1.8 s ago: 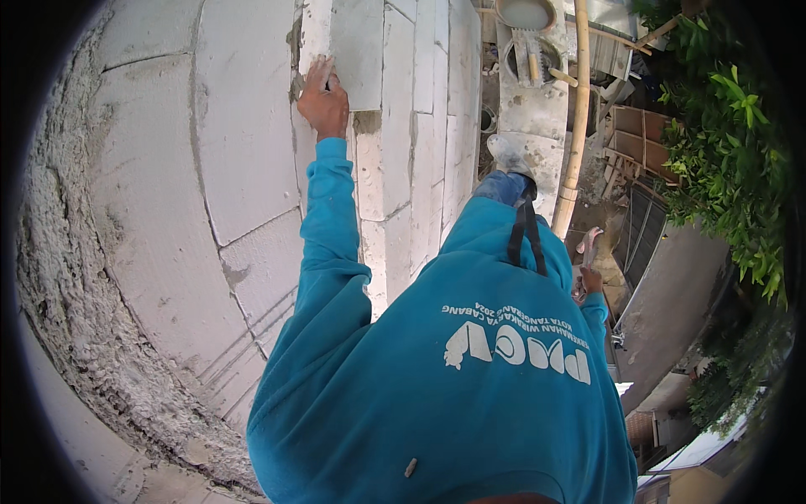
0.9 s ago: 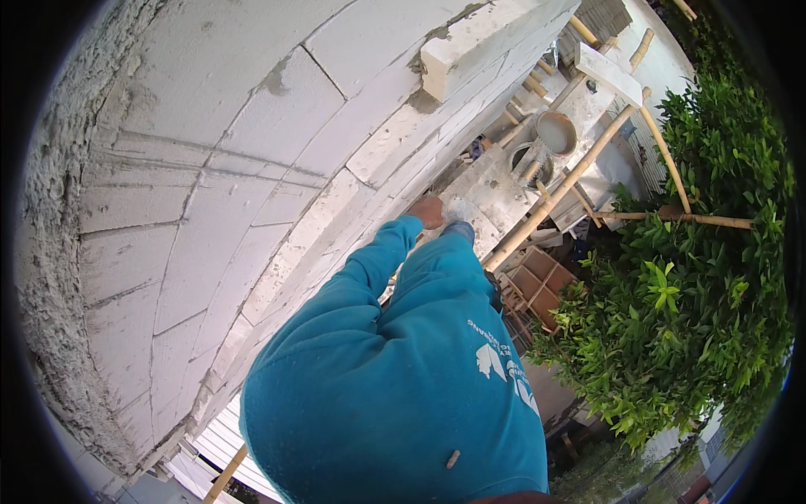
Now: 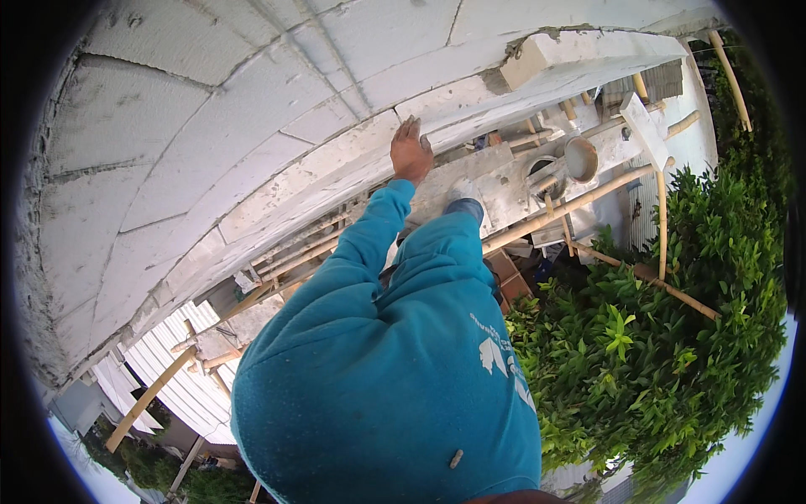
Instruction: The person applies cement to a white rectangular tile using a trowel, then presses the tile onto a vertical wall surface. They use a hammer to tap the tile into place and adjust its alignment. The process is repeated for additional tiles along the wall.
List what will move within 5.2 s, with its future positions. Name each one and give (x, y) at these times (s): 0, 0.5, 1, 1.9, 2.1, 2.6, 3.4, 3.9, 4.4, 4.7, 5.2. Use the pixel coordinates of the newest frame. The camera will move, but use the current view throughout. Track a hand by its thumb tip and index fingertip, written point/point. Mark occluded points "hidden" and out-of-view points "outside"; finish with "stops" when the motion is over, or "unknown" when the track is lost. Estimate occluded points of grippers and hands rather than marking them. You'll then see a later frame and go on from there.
claw hammer with reddish handle: hidden hidden (452, 304) (426, 302) (431, 299) (433, 299) (429, 297) (429, 300) (447, 298) (467, 288) (494, 280)
left hand: (426, 138)/(417, 119) (403, 152)/(396, 118) (394, 148)/(390, 112) (390, 145)/(383, 104) (390, 142)/(378, 103) (390, 143)/(383, 104) (390, 144)/(383, 106) (388, 145)/(379, 107) (383, 149)/(370, 112) (380, 152)/(365, 116) (378, 156)/(361, 122)
right hand: (490, 295)/(490, 302) (474, 302)/(473, 310) (436, 313)/(436, 319) (411, 300)/(407, 312) (415, 301)/(413, 311) (420, 299)/(415, 307) (415, 300)/(406, 307) (412, 302)/(407, 311) (432, 302)/(428, 312) (455, 295)/(455, 304) (480, 285)/(483, 296)

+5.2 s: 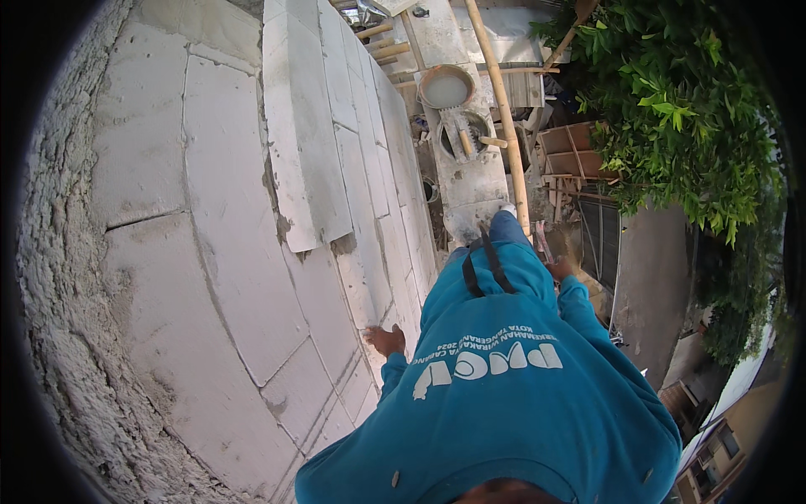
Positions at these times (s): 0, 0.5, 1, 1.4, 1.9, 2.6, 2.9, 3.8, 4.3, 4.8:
claw hammer with reddish handle: (545, 244) (537, 224) (529, 169) (549, 174) (542, 208) (525, 145) (542, 96) (523, 106) (538, 100) (531, 98)
left hand: (396, 326)/(365, 329) (387, 286)/(379, 296) (309, 124)/(284, 111) (313, 131)/(280, 119) (315, 127)/(281, 124) (330, 80)/(304, 99) outside (289, 15)/(255, 22) (293, 9)/(262, 9) outside
right hand: (542, 264)/(555, 259) (535, 241)/(550, 239) (529, 184)/(543, 183) (545, 191)/(557, 193) (534, 217)/(543, 220) (522, 151)/(527, 161) (540, 110)/(547, 114) (525, 117)/(533, 121) (540, 111)/(547, 112) (534, 110)/(543, 115)

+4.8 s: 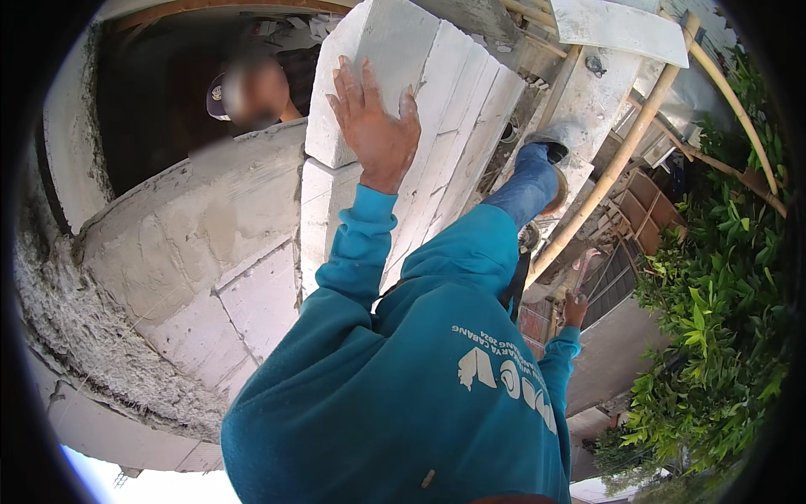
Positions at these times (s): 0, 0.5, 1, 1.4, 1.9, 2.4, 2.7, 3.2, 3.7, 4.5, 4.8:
white rectangular concrete block: (620, 28) (620, 28) (593, 33) (572, 38) (588, 26) (654, 26) (708, 70) (684, 190) (638, 241) (560, 352) (517, 382)
claw hammer with reddish handle: (583, 273) (582, 266) (575, 255) (559, 236) (570, 224) (566, 254) (541, 292) (480, 321) (426, 297) (341, 334) (349, 329)
left hand: (412, 95)/(372, 59) (521, 77)/(500, 50) (556, 46)/(538, 47) (561, 20)/(558, 20) (569, 16)/(559, 17) (624, 11)/(602, 2) (685, 59)/(670, 23) (673, 139)/(695, 113) (648, 198)/(681, 191) (560, 376)/(583, 391) (511, 415)/(532, 423)
right hand: (567, 291)/(574, 293) (570, 285)/(585, 283) (564, 268)/(570, 273) (548, 250)/(555, 253) (558, 238)/(563, 242) (545, 269)/(557, 272) (519, 300)/(530, 305) (458, 319)/(465, 327) (411, 284)/(408, 290) (347, 321)/(339, 321) (354, 317)/(343, 320)

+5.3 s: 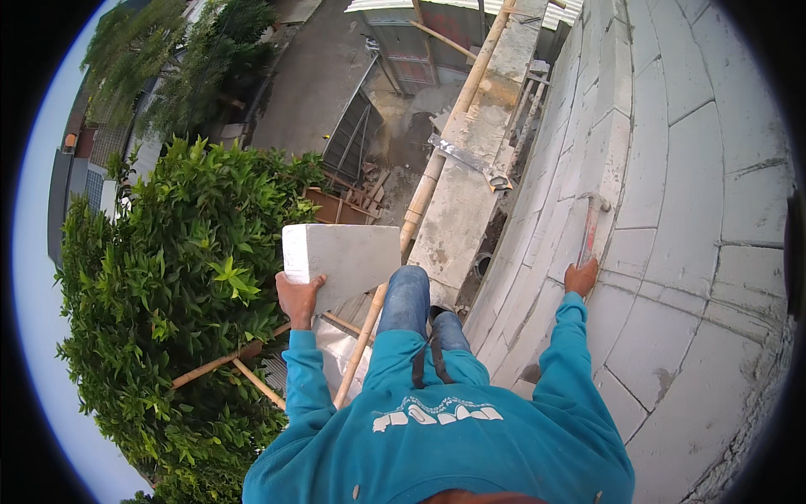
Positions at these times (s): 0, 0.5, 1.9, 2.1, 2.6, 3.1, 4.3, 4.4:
white rectangular concrete block: (338, 260) (359, 268) (403, 214) (408, 226) (437, 258) stops
claw hammer with reddish handle: (589, 231) (586, 241) (556, 114) (534, 85) (472, 102) (474, 119) (496, 126) (496, 125)
left hand: (322, 278)/(294, 277) (351, 281)/(324, 285) (413, 224)/(390, 247) (422, 235)/(406, 262) (454, 259)/(447, 285) (461, 267)/(456, 293) (446, 262)/(442, 295) (446, 261)/(443, 295)
right hand: (574, 266)/(593, 257) (571, 276)/(591, 266) (575, 136)/(578, 132) (556, 97)/(558, 95) (499, 97)/(498, 94) (490, 116)/(491, 109) (515, 118)/(504, 117) (515, 116)/(505, 115)

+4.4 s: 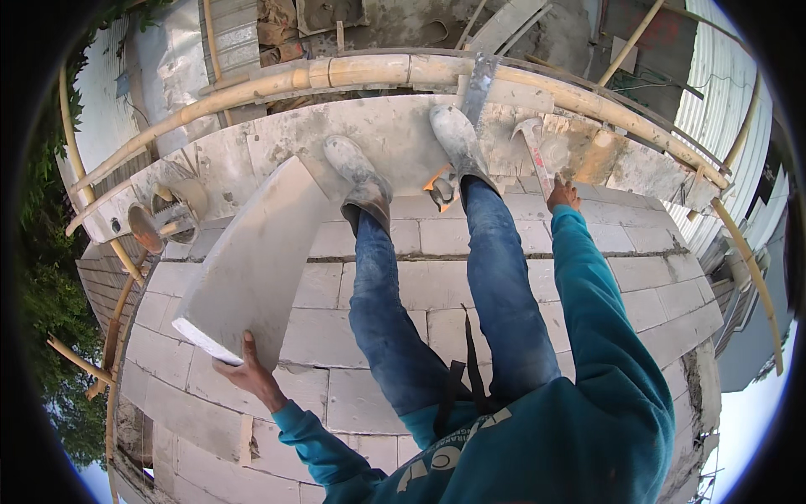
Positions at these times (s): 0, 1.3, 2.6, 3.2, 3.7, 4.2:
white rectangular concrete block: (251, 263) (284, 323) (329, 274) (320, 400) (334, 439) (346, 441)
left hand: (245, 331)/(218, 344) (323, 325)/(289, 334) (379, 336)/(348, 341) (428, 415)/(418, 434) (437, 413)/(443, 418) (437, 416)/(439, 413)
right hand: (554, 196)/(556, 172) (246, 257)/(283, 223) (295, 231)/(312, 212) (280, 388)/(236, 349) (322, 459)/(275, 441) (350, 464)/(313, 450)

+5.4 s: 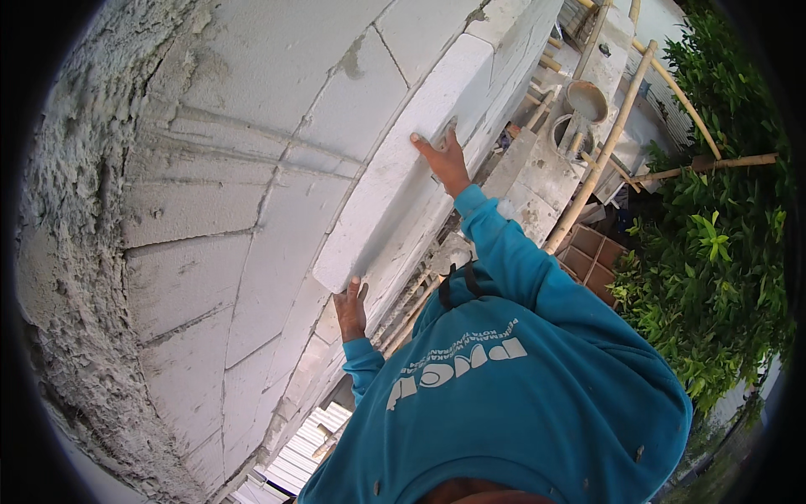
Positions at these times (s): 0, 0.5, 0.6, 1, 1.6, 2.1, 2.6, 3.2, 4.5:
white rectangular concrete block: (403, 166) (405, 165) (404, 167) (405, 168) (409, 171) (406, 166) (400, 159) (402, 165) (462, 228)
left hand: (353, 276)/(344, 271) (351, 271)/(332, 268) (358, 273)/(329, 270) (342, 265)/(343, 265) (315, 281)/(341, 264) (322, 273)/(330, 262) (339, 267)/(330, 257) (315, 278)/(323, 260) (370, 307)/(374, 294)
right hand: (414, 138)/(449, 126) (494, 133)/(491, 139) (491, 133)/(487, 141) (467, 113)/(460, 116) (444, 96)/(478, 98) (431, 97)/(468, 100) (425, 96)/(466, 99) (424, 103)/(467, 100) (530, 180)/(550, 178)

